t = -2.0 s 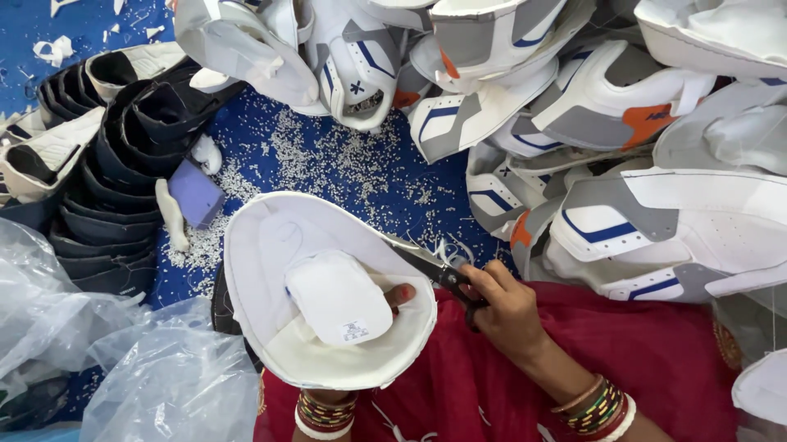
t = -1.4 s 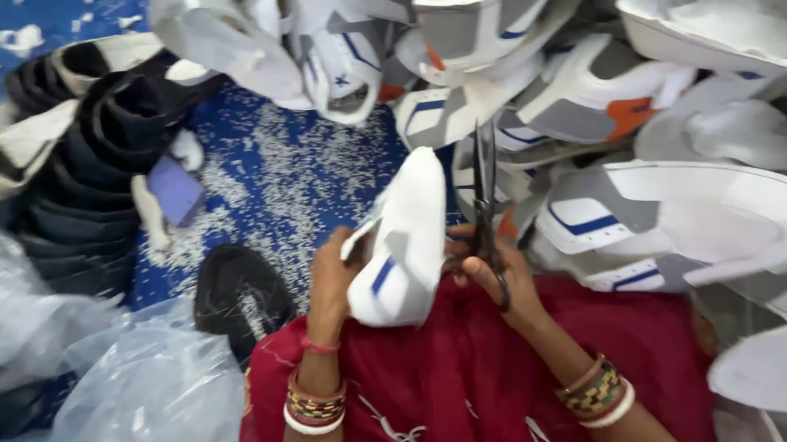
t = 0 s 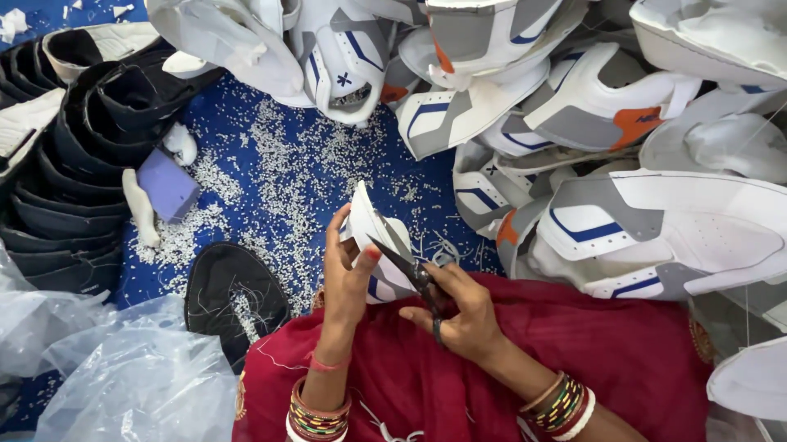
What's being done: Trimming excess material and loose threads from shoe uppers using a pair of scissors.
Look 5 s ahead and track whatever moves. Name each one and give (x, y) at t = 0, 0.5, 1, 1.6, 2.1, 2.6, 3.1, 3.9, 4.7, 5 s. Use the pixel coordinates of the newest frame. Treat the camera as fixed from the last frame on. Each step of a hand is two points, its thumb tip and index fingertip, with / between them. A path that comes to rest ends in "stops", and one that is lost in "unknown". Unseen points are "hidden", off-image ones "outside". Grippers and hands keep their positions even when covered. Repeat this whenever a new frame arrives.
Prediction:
black-handled metal scissors: (416, 273) (410, 277) (415, 283) (418, 293) (423, 293) (416, 291) (416, 290) (421, 290) outside outside
white shoe upper with grey panels and blue stripes: (378, 243) (374, 243) (364, 227) (336, 225) (332, 223) (307, 217) (294, 218) (318, 226) outside (753, 329)
left hand: (375, 251)/(351, 206) (362, 253)/(345, 204) (370, 263)/(323, 198) (366, 258)/(309, 210) (370, 249)/(305, 210) (349, 250)/(284, 213) (353, 262)/(285, 231) (377, 284)/(322, 245) (381, 203)/(378, 172) (447, 160)/(424, 83)
right hand: (404, 314)/(420, 267) (402, 313)/(416, 275) (406, 315)/(417, 279) (406, 333)/(416, 304) (414, 333)/(415, 321) (413, 332)/(421, 319) (414, 327)/(421, 306) (417, 328)/(425, 306) outside outside

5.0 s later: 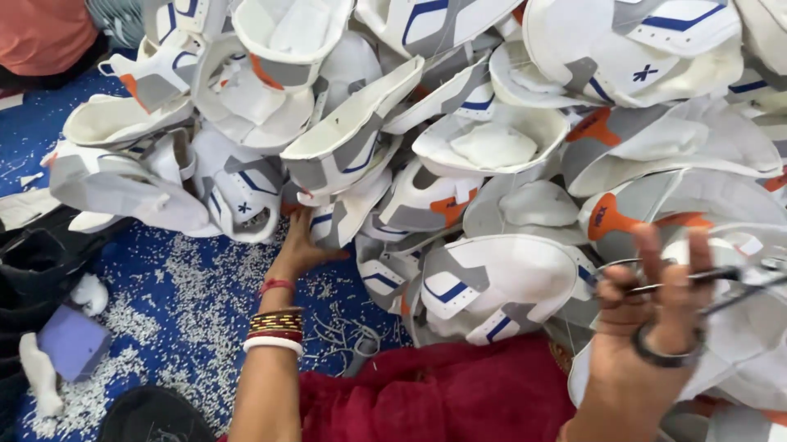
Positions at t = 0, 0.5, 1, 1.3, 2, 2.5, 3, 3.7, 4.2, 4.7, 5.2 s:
black-handled metal scissors: (695, 295) (448, 270) (363, 331) (307, 388) outside outside (313, 410) (298, 438) outside outside (313, 392)
white shoe upper with grey panels and blue stripes: (348, 209) (362, 271) outside outside outside outside outside outside outside outside outside
left hand: (343, 257)/(312, 199) (332, 304)/(339, 308) outside outside outside outside outside outside outside outside outside
right hand: (690, 278)/(707, 246) (433, 324)/(432, 267) (368, 383)/(355, 357) (294, 421)/(298, 394) outside outside outside/(323, 416) outside/(312, 418) outside outside (324, 436)/(322, 396)

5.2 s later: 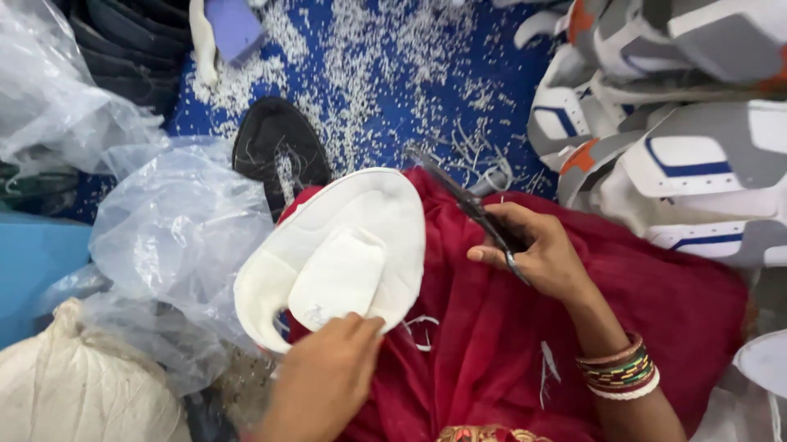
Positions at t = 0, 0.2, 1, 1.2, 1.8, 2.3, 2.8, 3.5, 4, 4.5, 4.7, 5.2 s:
black-handled metal scissors: (475, 211) (536, 128) (611, 98) (601, 123) (474, 214) (478, 217) (470, 228) (465, 230) (466, 229) (467, 236) (468, 225) (474, 221)
white shoe upper with grey panels and blue stripes: (334, 258) (365, 195) (494, 144) (462, 119) (426, 106) (433, 110) (441, 111) (440, 134) (450, 127) (453, 131) (453, 135) (453, 126)
left hand: (373, 347)/(371, 322) (305, 243)/(312, 223) (437, 207)/(451, 172) (435, 190)/(440, 158) (398, 178)/(395, 154) (410, 183)/(410, 158) (417, 182)/(417, 149) (401, 185)/(407, 171) (416, 179)/(425, 160) (412, 180)/(420, 155) (410, 184)/(414, 172) (405, 172)/(409, 147)
right hand: (472, 256)/(477, 221) (514, 195)/(511, 149) (578, 161)/(608, 112) (568, 160)/(624, 124) (466, 262)/(479, 223) (462, 265)/(481, 213) (462, 268)/(480, 257) (456, 277)/(469, 273) (456, 271)/(475, 264) (457, 286)/(468, 287) (458, 271)/(472, 274) (466, 269)/(481, 263)

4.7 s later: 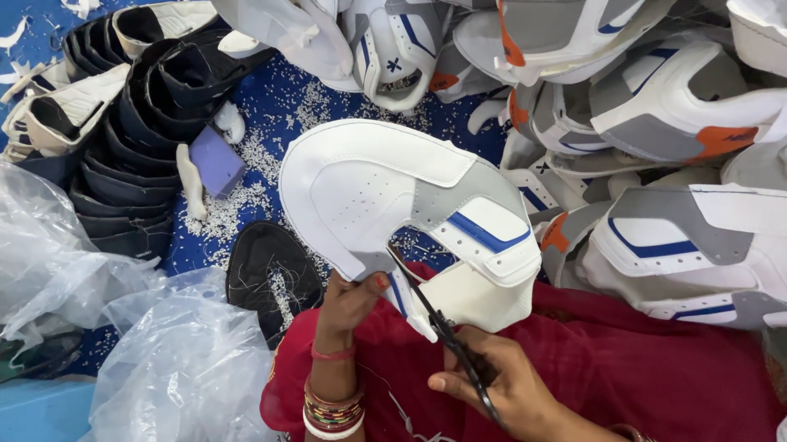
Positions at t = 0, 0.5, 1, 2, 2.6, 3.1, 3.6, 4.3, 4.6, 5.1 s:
black-handled metal scissors: (438, 323) (444, 316) (437, 315) (445, 310) (549, 281) (424, 320) (422, 314) (426, 314) stops
white shoe upper with grey panels and blue stripes: (412, 221) (407, 218) (408, 217) (415, 220) (369, 211) (394, 237) (428, 260) (433, 267) (425, 269) (430, 263)
left hand: (380, 280)/(383, 264) (369, 274)/(370, 246) (367, 261)/(361, 234) (373, 260)/(363, 230) (336, 253)/(318, 221) (334, 264)/(335, 244) (357, 271)/(353, 248) (359, 265)/(358, 239) (355, 266)/(355, 243) (368, 264)/(364, 243)
right hand: (435, 379)/(452, 376) (444, 374)/(460, 360) (438, 368)/(455, 361) (445, 367)/(466, 358) (512, 298)/(528, 279) (421, 355)/(418, 331) (425, 341)/(439, 328) (414, 354)/(426, 327) (424, 348)/(429, 319) (451, 336)/(440, 322)

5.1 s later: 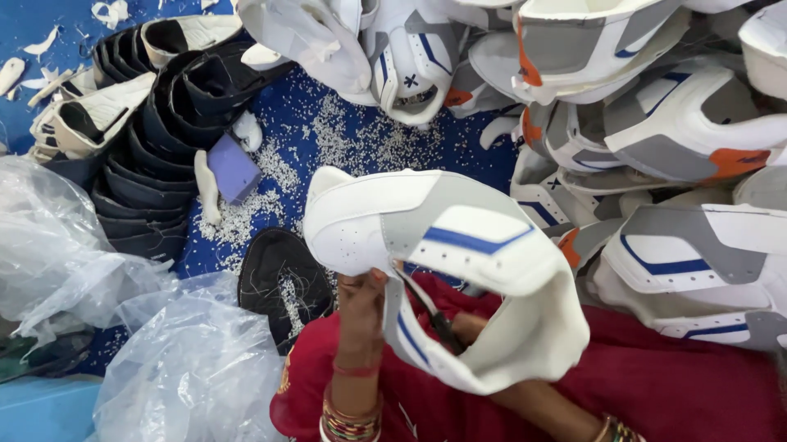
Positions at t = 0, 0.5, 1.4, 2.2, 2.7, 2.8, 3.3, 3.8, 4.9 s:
black-handled metal scissors: (439, 324) (450, 316) (448, 321) (454, 344) (460, 349) (463, 349) (461, 340) (563, 349) (537, 361)
white shoe upper with grey panels and blue stripes: (445, 273) (458, 267) (456, 270) (444, 279) (447, 288) (448, 286) (456, 283) (443, 291) (417, 265)
left hand: (384, 271)/(379, 250) (394, 268)/(396, 251) (394, 287)/(387, 266) (367, 289)/(401, 265) (369, 290)/(398, 272) (380, 295)/(400, 274) (372, 294)/(394, 270) (370, 327)/(388, 284) (376, 319)/(373, 287)
right hand: (460, 347)/(449, 332) (465, 380)/(450, 376) (476, 355)/(476, 331) (473, 380)/(473, 341) (483, 379)/(486, 340) (490, 374)/(487, 335) (495, 393)/(493, 345) (545, 357)/(520, 329) (518, 377)/(504, 342)

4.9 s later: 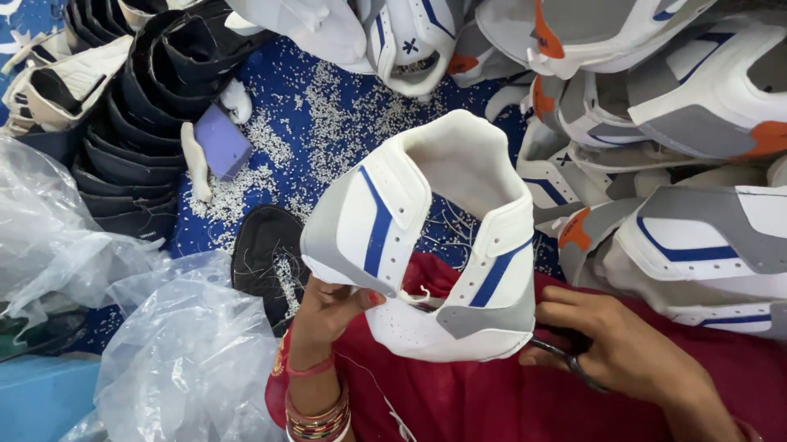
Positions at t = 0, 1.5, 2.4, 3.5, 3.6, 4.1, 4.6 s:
black-handled metal scissors: (547, 347) (554, 356) (543, 361) (529, 363) (535, 361) (427, 290) (527, 361)
white shoe upper with grey panels and blue stripes: (421, 243) (427, 257) (442, 273) (449, 257) (453, 258) (464, 266) (440, 250)
left hand: (377, 300)/(373, 266) (388, 299)/(384, 280) (398, 286)/(384, 263) (400, 274)/(395, 257) (405, 276)/(399, 252) (414, 281)/(400, 277) (390, 269)/(395, 243)
right hand: (527, 363)/(512, 326) (568, 361)/(516, 319) (518, 369)/(497, 317) (505, 372)/(494, 342) (518, 363)/(501, 333) (503, 371)/(495, 334) (519, 363)/(492, 314)

